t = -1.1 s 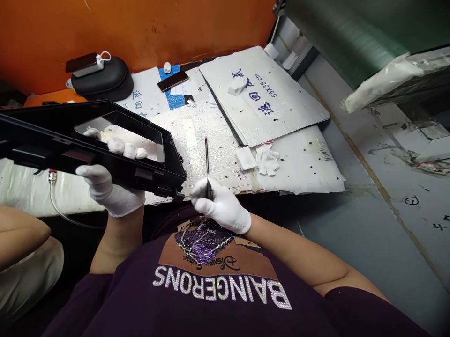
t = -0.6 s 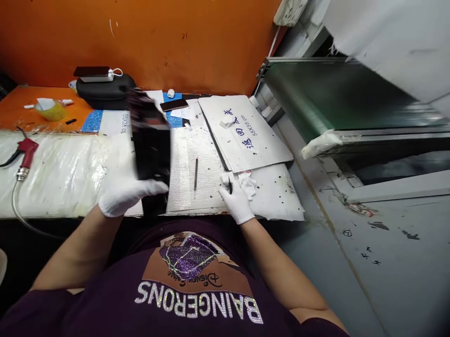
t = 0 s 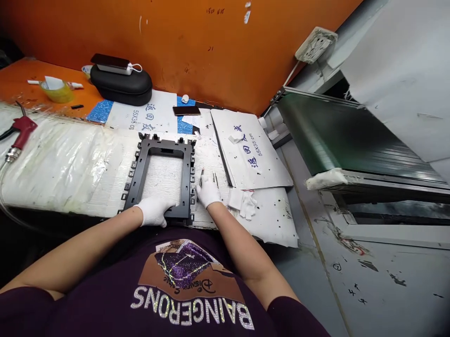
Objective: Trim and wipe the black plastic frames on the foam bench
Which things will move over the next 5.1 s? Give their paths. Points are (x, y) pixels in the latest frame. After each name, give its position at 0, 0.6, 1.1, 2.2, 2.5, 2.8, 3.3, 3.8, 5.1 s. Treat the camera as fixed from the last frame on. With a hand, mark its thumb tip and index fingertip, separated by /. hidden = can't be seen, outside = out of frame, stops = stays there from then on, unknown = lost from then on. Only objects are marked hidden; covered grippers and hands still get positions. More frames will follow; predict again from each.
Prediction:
black plastic frame: (162, 180) (175, 178) (170, 175) (177, 181) (177, 180) (178, 180) (179, 181) (179, 180) (175, 178)
black trimming knife: (202, 178) (217, 189) (217, 190) (217, 190) (217, 190) (217, 190) (217, 190) (217, 190) hidden
small white wipe: (236, 198) (236, 198) (236, 198) (186, 143) (179, 141) (177, 141) (184, 144) (178, 144) (163, 143)
left hand: (161, 226)/(176, 205) (176, 223)/(191, 204) (172, 214)/(180, 207) (162, 167)/(159, 151) (162, 167)/(159, 151) (161, 166)/(159, 151) (162, 167)/(159, 152) (160, 166)/(159, 152) (163, 180)/(147, 166)
right hand: (199, 185)/(199, 181) (219, 179)/(214, 176) (231, 178)/(231, 182) (189, 151)/(186, 151) (187, 149)/(181, 149) (186, 148)/(180, 150) (187, 150)/(184, 155) (188, 151)/(183, 155) (167, 142)/(165, 146)

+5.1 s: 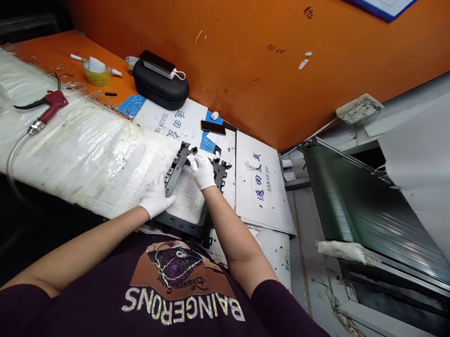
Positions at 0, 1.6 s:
small white wipe: (190, 159) (181, 163)
right hand: (192, 157)/(188, 159) (183, 163)/(180, 164)

